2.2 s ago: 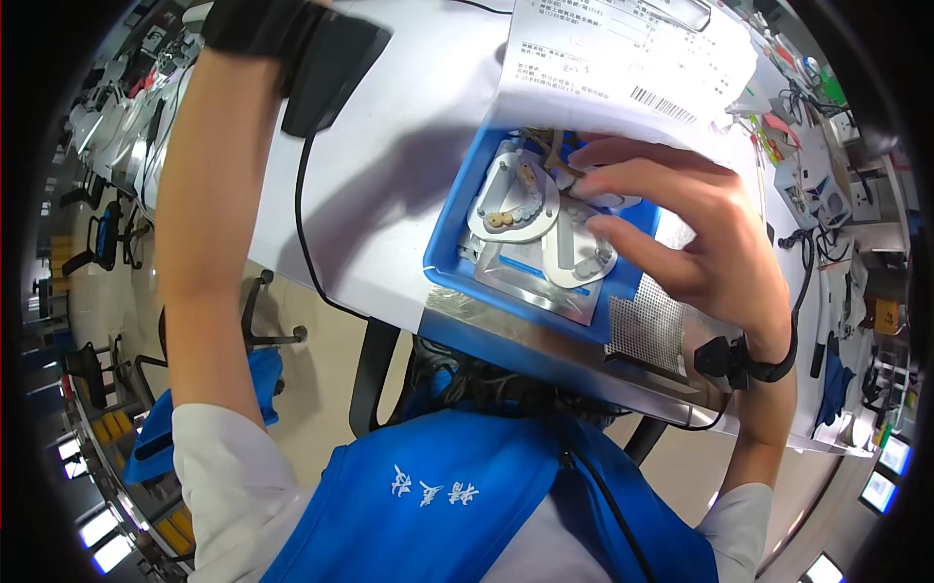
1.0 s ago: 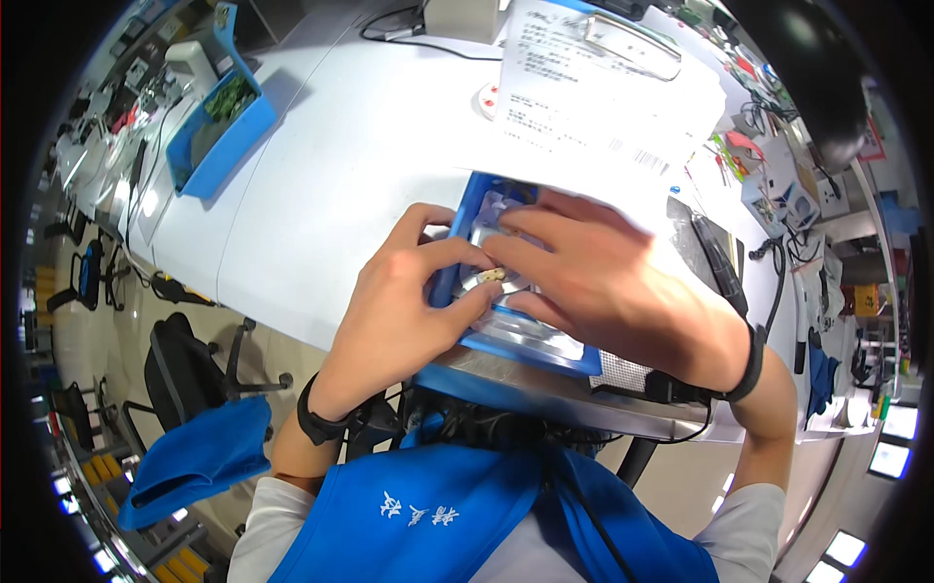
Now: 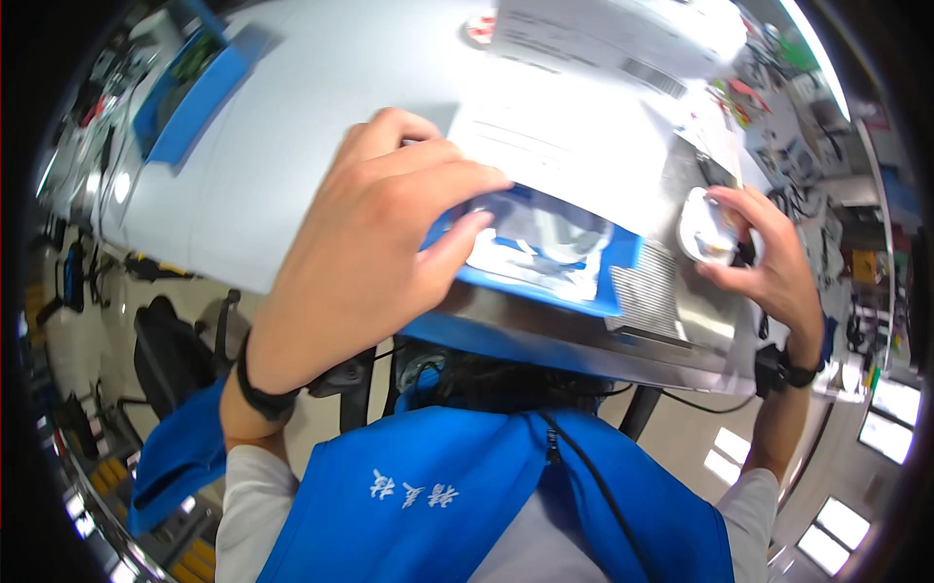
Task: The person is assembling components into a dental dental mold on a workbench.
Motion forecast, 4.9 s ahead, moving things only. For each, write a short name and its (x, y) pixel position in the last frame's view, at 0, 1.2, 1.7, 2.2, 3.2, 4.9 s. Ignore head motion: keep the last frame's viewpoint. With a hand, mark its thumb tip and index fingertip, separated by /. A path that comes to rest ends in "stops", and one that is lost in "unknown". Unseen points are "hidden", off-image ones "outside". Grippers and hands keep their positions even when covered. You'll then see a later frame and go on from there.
blue plastic job bin: (537, 245) (520, 247) (529, 214) stops
printed work order sheets: (591, 95) (591, 95) (591, 95) (591, 95) (601, 92) (721, 35)
dental arch model on white base: (708, 229) (687, 208) stops
brass articulator with white cast: (555, 233) (555, 233) (555, 233) (555, 233) hidden (553, 184)
shorter yellow dental bridge: (714, 251) (687, 226) (687, 226) (687, 226) hidden hidden
left hand: (469, 221)/(490, 184) (428, 205)/(451, 197) (644, 172)/(609, 157) (476, 202)/(468, 183) (509, 146)/(513, 114) outside
right hand: (709, 271)/(714, 198) (728, 221)/(723, 204) (707, 260)/(712, 220) (702, 193)/(696, 176) (603, 220)/(602, 164) (614, 184)/(596, 119)

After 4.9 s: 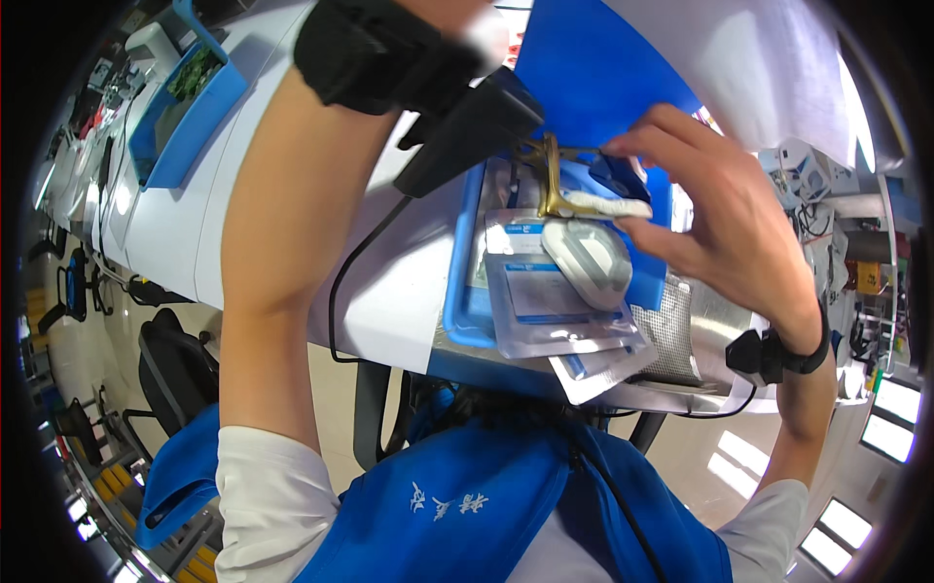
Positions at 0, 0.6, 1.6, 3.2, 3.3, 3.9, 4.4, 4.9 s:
blue plastic job bin: (555, 248) (555, 248) (555, 248) (555, 248) (555, 248) (523, 235) (498, 225) (406, 73)
printed work order sheets: (759, 73) (759, 57) (747, 73) (873, 182) (892, 177) (667, 37) (558, 77) outside
dental arch model on white base: (697, 237) (697, 237) (697, 237) (697, 237) (697, 237) (697, 237) (697, 237) (678, 228)
brass articulator with white cast: (581, 219) (581, 250) (581, 257) (558, 247) (566, 239) hidden hidden hidden
green and white packet: hidden hidden hidden (533, 321) (554, 314) (477, 189) (411, 97) (411, 97)
silver pouch with blue stripe: (555, 306) (555, 306) (555, 306) (520, 311) (536, 320) hidden hidden hidden
longer yellow dental bridge: (705, 219) (705, 219) (705, 219) (705, 219) (705, 219) (705, 219) (705, 219) (683, 204)
shorter yellow dental bridge: (701, 256) (701, 256) (701, 256) (701, 256) (701, 256) (701, 256) (701, 256) (680, 242)
right hand: (642, 221)/(627, 153) (658, 251)/(633, 176) (586, 172)/(541, 164) (604, 346)/(578, 302) (618, 321)/(599, 287) (679, 320)/(688, 271) (738, 309)/(748, 250) (689, 258)/(692, 225)

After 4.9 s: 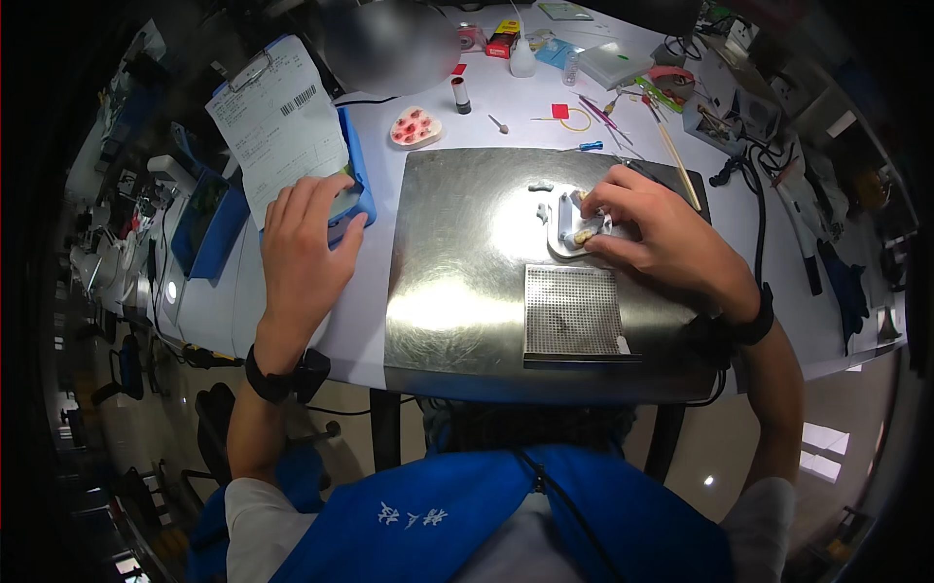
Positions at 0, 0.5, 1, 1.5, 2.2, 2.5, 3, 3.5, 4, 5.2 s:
blue plastic job bin: (324, 182) (313, 215) stops
printed work order sheets: (277, 128) (285, 182) stops
dental arch model on white base: (575, 223) (573, 204) (533, 201) (535, 225) (537, 230) (538, 229) (537, 228) (540, 227) (537, 227) (530, 232)
longer yellow dental bridge: (579, 200) (581, 180) (533, 175) (535, 203) (540, 207) (541, 203) (541, 203) (565, 176) hidden (555, 180)
shorter yellow dental bridge: (584, 235) (586, 220) (555, 208) hidden hidden hidden hidden (571, 232) hidden (561, 215)
small gray model segment: (540, 187) (519, 189) (478, 167) hidden hidden hidden hidden hidden hidden (490, 174)
small gray model segment: (541, 213) (533, 198) (471, 178) hidden hidden hidden hidden hidden hidden (471, 176)
left hand: (356, 215)/(346, 186) (538, 210)/(540, 189) (486, 174)/(486, 160) (545, 231)/(532, 179) (545, 242)/(530, 202) (546, 240)/(531, 201) (544, 241)/(531, 197) (534, 227)/(534, 191) (531, 240)/(534, 167) (535, 260)/(535, 200)
right hand: (595, 247)/(591, 215) (595, 232)/(597, 205) (567, 208)/(552, 170) (547, 210)/(544, 196) (561, 210)/(548, 196) (562, 206)/(549, 192) (567, 206)/(548, 193) (577, 184)/(576, 168) (546, 213)/(537, 198) (567, 231)/(576, 218)

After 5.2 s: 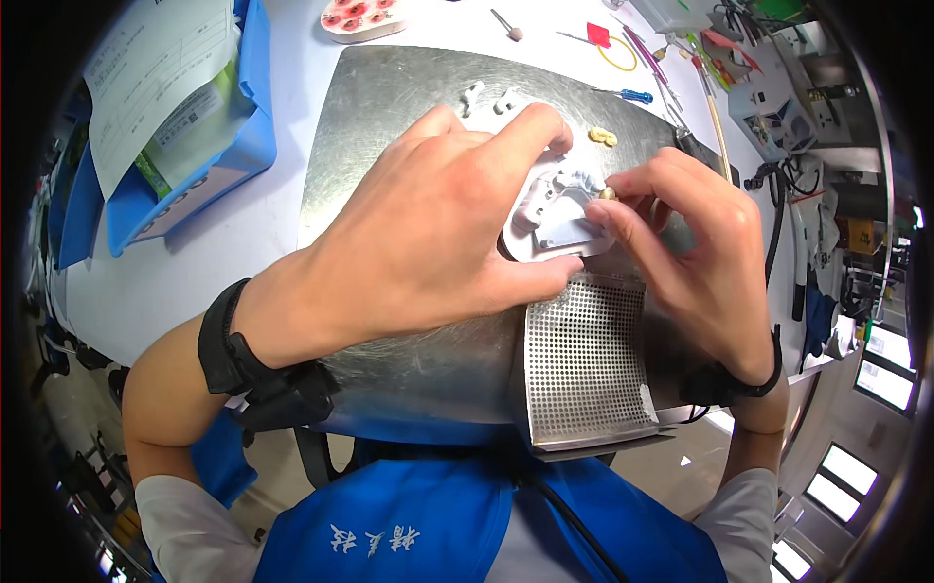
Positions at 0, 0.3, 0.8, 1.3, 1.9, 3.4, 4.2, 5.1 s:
dental arch model on white base: (558, 211) (548, 192) (573, 192) (573, 192) (584, 190) (559, 200) (553, 204) (552, 204)
shorter yellow dental bridge: (604, 192) (604, 187) (604, 177) (604, 168) (644, 138) hidden hidden hidden
small blue screwdriver: (632, 95) (632, 95) (632, 95) (632, 95) (632, 95) (613, 195) (597, 208) (604, 211)
left hand: (548, 250)/(571, 158) (546, 234)/(550, 145) (559, 227)/(544, 155) (576, 207)/(566, 132) (576, 220)/(576, 152) (530, 201)/(549, 150) (536, 187)/(547, 138) (536, 190)/(547, 149)
right hand: (604, 215)/(619, 198) (584, 177)/(606, 170) (601, 169)/(627, 177) (608, 184)/(611, 154) (656, 140)/(653, 122) (605, 201)/(595, 167) (584, 203)/(581, 169) (594, 200)/(593, 176)

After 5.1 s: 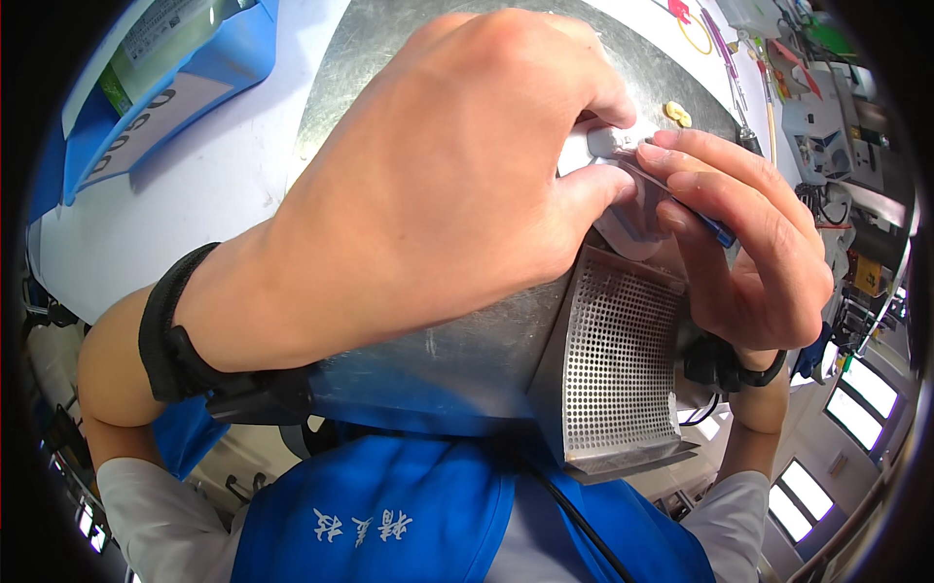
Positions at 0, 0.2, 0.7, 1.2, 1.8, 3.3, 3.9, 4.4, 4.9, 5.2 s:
dental arch model on white base: (620, 182) (617, 180) (631, 174) (626, 183) (622, 175) (660, 197) (660, 197) (660, 197) (630, 173) (618, 164)
small blue screwdriver: (692, 208) (683, 209) (651, 174) (681, 195) (677, 195) (754, 103) (698, 38) (688, 49) (684, 106) (678, 142)
small pink gum piece: hidden hidden hidden hidden hidden hidden (612, 117) (612, 117) (626, 122) (634, 125)
left hand: (608, 161)/(634, 116) (605, 161)/(630, 116) (620, 166)/(641, 125) (613, 188)/(656, 140) (624, 173)/(663, 130) (682, 224)/(724, 134) (676, 490)/(674, 489) (691, 487)/(693, 490) (699, 459)/(705, 386) (610, 211)/(606, 99)
right hand: (670, 189)/(689, 164) (654, 187)/(674, 159) (665, 191)/(685, 175) (643, 187)/(652, 174) (642, 178)/(650, 165) (755, 107)/(729, 109) (678, 48)/(673, 58) (673, 63)/(651, 57) (630, 158)/(612, 110) (636, 146)/(626, 107)

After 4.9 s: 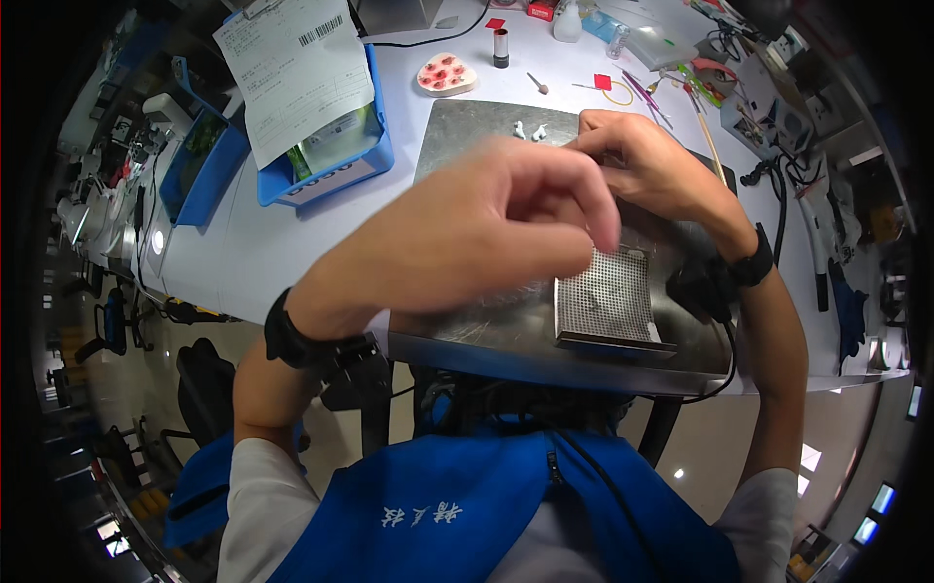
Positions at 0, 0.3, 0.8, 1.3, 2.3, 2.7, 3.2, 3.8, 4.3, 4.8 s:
dental arch model on white base: (577, 194) (578, 194) (591, 204) (589, 201) (580, 200) (578, 193) (595, 207) (588, 207) (596, 183) (584, 203)
small blue screwdriver: (597, 144) (599, 165) (615, 160) (608, 153) (611, 159) (606, 143) (629, 187) (601, 186) (643, 162) (605, 189)
small pink gum piece: (561, 165) (566, 165) (575, 166) (567, 161) (564, 162) (561, 161) hidden hidden (575, 175) (577, 207)
left hand: (594, 278)/(599, 254) (570, 217)/(559, 159) (567, 210)/(564, 164) (564, 205)/(542, 177) (550, 175)/(546, 140) (560, 175)/(559, 158) (564, 180)/(573, 165) (567, 186)/(569, 166) (559, 205)/(579, 157) (574, 221)/(584, 169)
right hand: (573, 185)/(560, 163) (574, 177)/(565, 158) (585, 182)/(575, 157) (583, 167)/(576, 149) (583, 163)/(578, 155) (617, 165)/(606, 134) (611, 196)/(614, 179) (606, 201)/(607, 187) (623, 167)/(624, 159) (605, 180)/(608, 194)

